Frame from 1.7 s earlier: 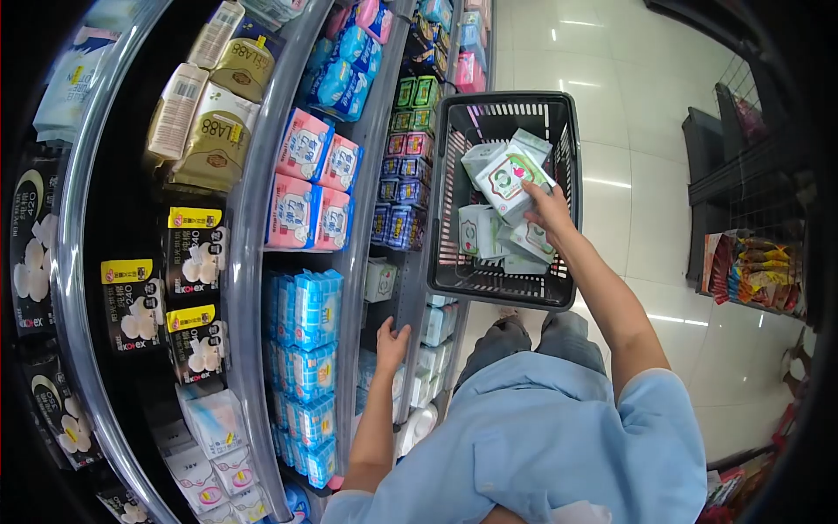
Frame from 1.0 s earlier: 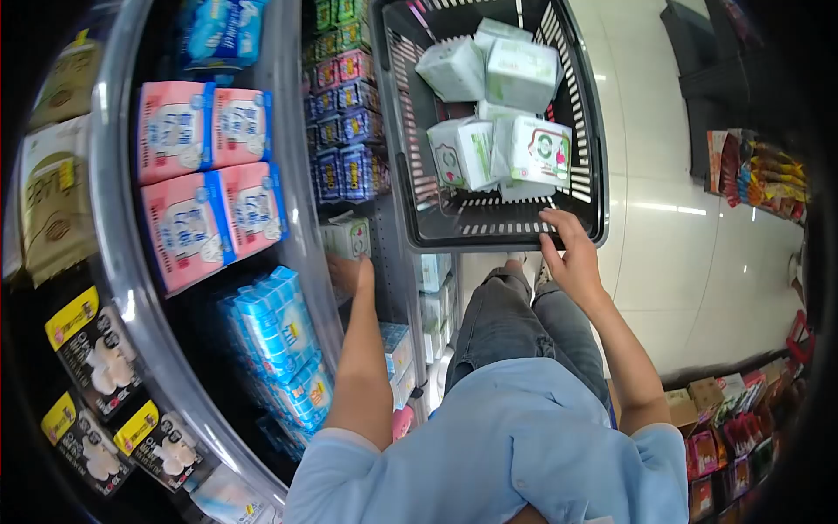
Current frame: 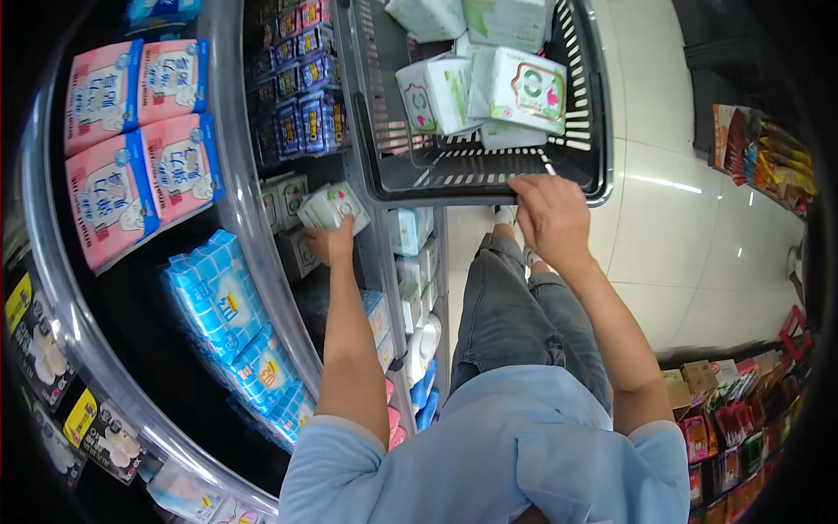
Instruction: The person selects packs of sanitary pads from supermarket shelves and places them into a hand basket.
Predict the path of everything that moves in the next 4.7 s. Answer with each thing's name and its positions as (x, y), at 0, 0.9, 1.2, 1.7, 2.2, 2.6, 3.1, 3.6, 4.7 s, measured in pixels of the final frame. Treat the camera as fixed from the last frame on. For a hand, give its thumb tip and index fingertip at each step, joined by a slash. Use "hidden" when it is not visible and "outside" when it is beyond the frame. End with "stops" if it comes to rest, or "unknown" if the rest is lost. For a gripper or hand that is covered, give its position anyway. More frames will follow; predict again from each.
white and green sanitary pad pack: (333, 211) (447, 169) (456, 141) (433, 141) stops
white and green sanitary pad pack: (268, 207) hidden hidden hidden (264, 204) (264, 203) (265, 204) hidden (346, 228)
left hand: (348, 220)/(303, 228) (447, 245)/(381, 183) (472, 206)/(435, 120) (346, 222)/(308, 201) (249, 201)/(243, 233) (246, 193)/(245, 226) (255, 196)/(252, 228) (260, 203)/(256, 230) (324, 244)/(293, 250)
right hand: (523, 205)/(516, 183) (554, 201)/(562, 155) (549, 201)/(550, 158) (541, 204)/(537, 164) (537, 205)/(521, 167) (538, 206)/(517, 166) (537, 206)/(517, 172) (533, 208)/(510, 177) (531, 212)/(513, 187)

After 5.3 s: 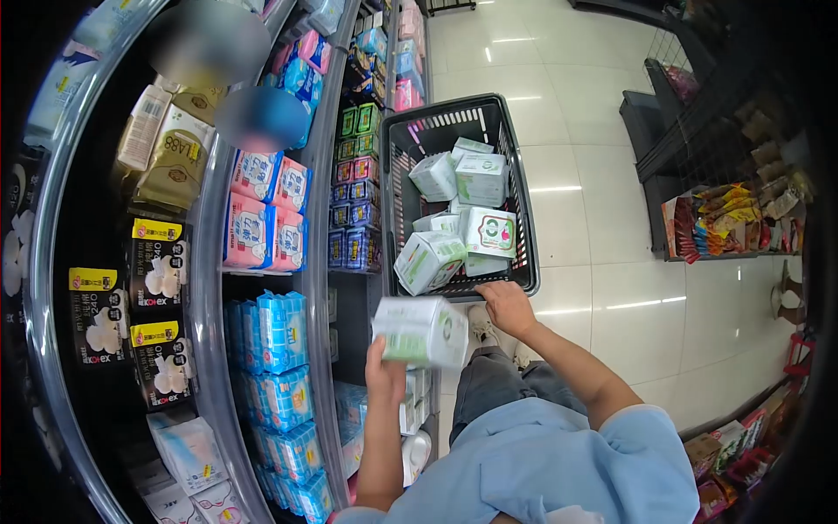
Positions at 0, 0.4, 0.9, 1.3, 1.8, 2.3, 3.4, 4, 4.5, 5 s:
white and green sanitary pad pack: (420, 331) (441, 211) (441, 204) stops
white and green sanitary pad pack: (328, 344) (328, 344) (328, 344) (328, 344) (319, 342) (327, 340) (412, 320) (436, 258) (447, 261) (447, 261)
left hand: (379, 338)/(394, 324) (420, 195)/(419, 197) (409, 303)/(403, 292) (365, 368)/(340, 361) (328, 345)/(306, 347) (333, 337)/(303, 341) (425, 349)/(366, 333) (439, 283)/(412, 260) (367, 338)/(339, 326) (334, 304)/(317, 306)

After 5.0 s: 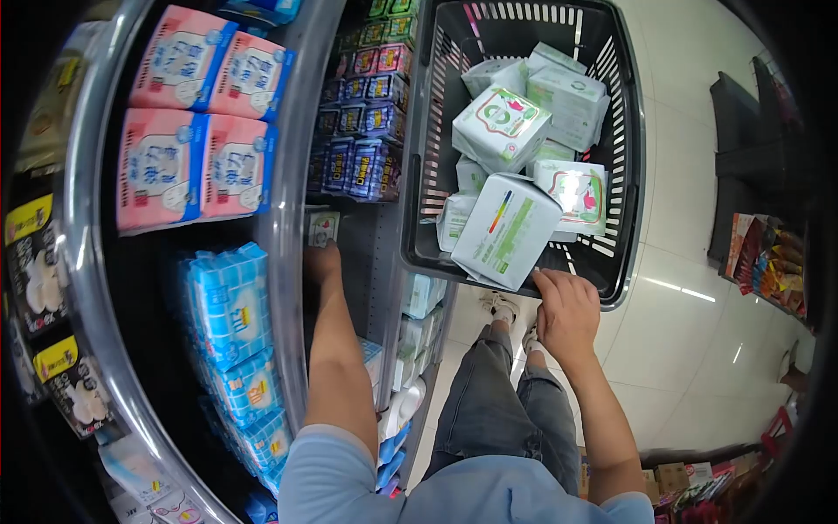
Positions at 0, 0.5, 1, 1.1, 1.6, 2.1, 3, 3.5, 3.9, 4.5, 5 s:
white and green sanitary pad pack: (507, 231) (507, 231) (507, 231) (507, 231) (507, 231) (494, 228) (519, 220) (572, 225) (556, 216) (561, 197) (561, 197)
white and green sanitary pad pack: (321, 228) (316, 228) (335, 262) (341, 274) (367, 355) (366, 352) (431, 222) (463, 204) (458, 224) stops
left hand: (330, 239)/(307, 240) (330, 232)/(298, 226) (346, 267)/(304, 272) (354, 284)/(306, 286) (389, 376)/(322, 362) (390, 389)/(293, 361) (461, 250)/(365, 211) (495, 238)/(431, 193) (501, 333)/(461, 303) (446, 438)/(432, 427) (348, 448)/(321, 449)
right hand: (542, 301)/(541, 272) (545, 299)/(539, 269) (547, 304)/(541, 277) (548, 304)/(542, 280) (511, 294)/(557, 242) (486, 247)/(549, 173) (493, 225)/(566, 162) (570, 245)/(621, 158) (569, 267)/(597, 195) (573, 300)/(589, 245) (551, 395)/(565, 369)

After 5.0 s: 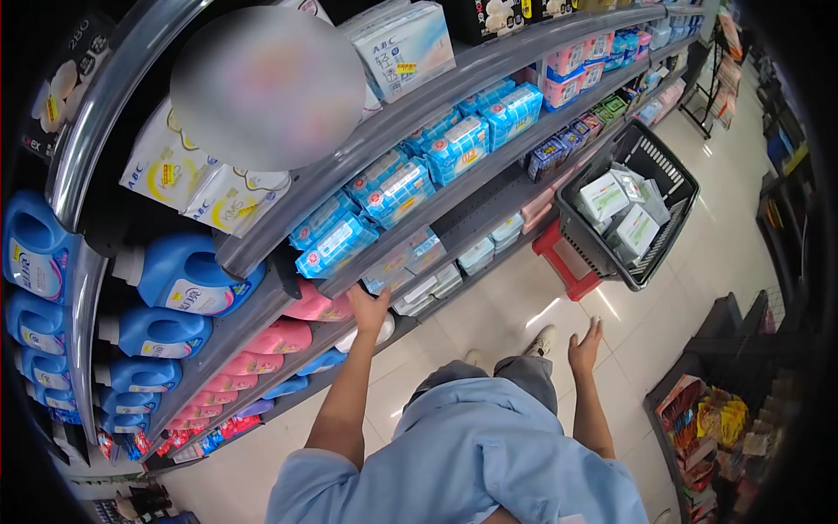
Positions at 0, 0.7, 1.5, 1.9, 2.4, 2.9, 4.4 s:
white and green sanitary pad pack: (635, 232) (635, 232) (635, 232) (635, 232) (635, 232) (635, 232) (606, 187)
blue checkered sanitary pad pack: (382, 276) (389, 268) (391, 264) (396, 294) (481, 306) (559, 250) (551, 208)
left hand: (387, 288)/(355, 273) (387, 264)/(377, 248) (395, 276)/(373, 259) (403, 318)/(365, 289) (480, 333)/(457, 284) (565, 278)/(540, 226) (552, 231)/(529, 179)
right hand: (575, 334)/(595, 317) (565, 397)/(573, 390) (560, 396)/(568, 389) (555, 391)/(563, 384) (603, 310)/(607, 298) (631, 258)/(640, 237) (602, 189)/(617, 174)

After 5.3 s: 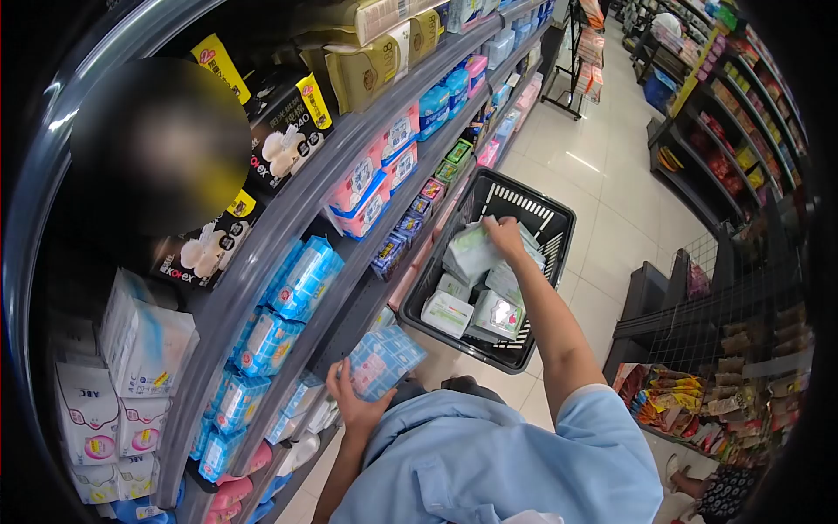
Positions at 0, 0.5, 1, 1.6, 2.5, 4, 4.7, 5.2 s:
white and green sanitary pad pack: (474, 250) (491, 205) stops
blue checkered sanitary pad pack: (385, 360) (425, 341) (481, 298) (498, 276) (497, 294) stops
blue checkered sanitary pad pack: (301, 394) (301, 394) (301, 394) (301, 394) (300, 398) (332, 414) (455, 349) (543, 215)
left hand: (392, 391)/(345, 359) (429, 374)/(387, 324) (465, 344)/(454, 279) (389, 425)/(358, 405) (302, 423)/(277, 405) (338, 437)/(306, 411) (403, 431)/(374, 402) (362, 445)/(337, 431)
right hand: (483, 219)/(501, 221) (452, 350)/(441, 289) (495, 328)/(517, 272) (497, 302)/(532, 269) (502, 347)/(538, 327) (426, 437)/(428, 405) (470, 404)/(493, 343) (541, 238)/(568, 210)

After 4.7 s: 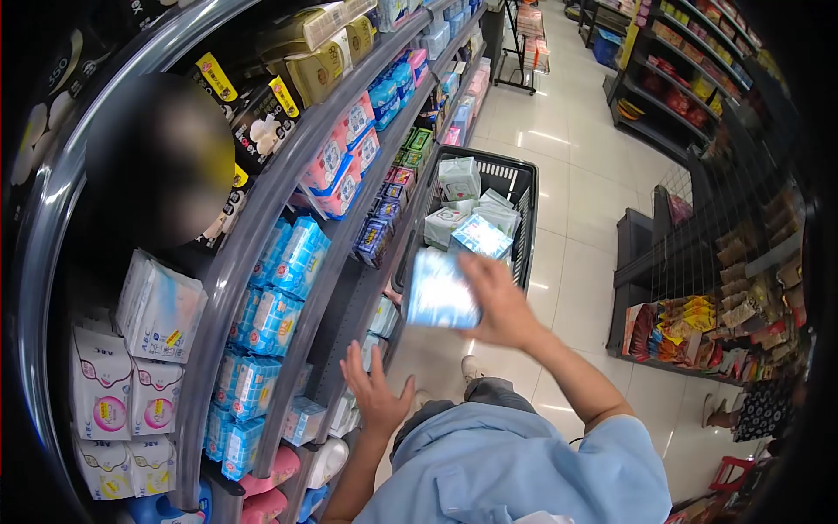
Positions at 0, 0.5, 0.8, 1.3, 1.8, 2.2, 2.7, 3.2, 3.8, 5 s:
blue checkered sanitary pad pack: (443, 290) (504, 170) (488, 182) (497, 192) stops
blue checkered sanitary pad pack: (302, 421) (302, 421) (302, 421) (302, 421) (307, 412) (307, 413) (331, 423) (396, 289) (433, 220) (439, 228)
left hand: (410, 380)/(374, 347) (381, 422)/(354, 411) (380, 451)/(356, 447) (314, 419)/(287, 441) (314, 412)/(279, 434) (302, 409)/(285, 435) (342, 435)/(298, 434) (378, 316)/(371, 308) (419, 220)/(417, 238) (296, 401)/(288, 402)
right hand: (464, 329)/(465, 256) (505, 188)/(522, 156) (493, 195)/(495, 162) (509, 218)/(515, 189) (549, 330)/(558, 302) (531, 331)/(513, 336) (472, 340)/(464, 354) (498, 343)/(491, 346) (524, 344)/(519, 347) (503, 439)/(506, 436)

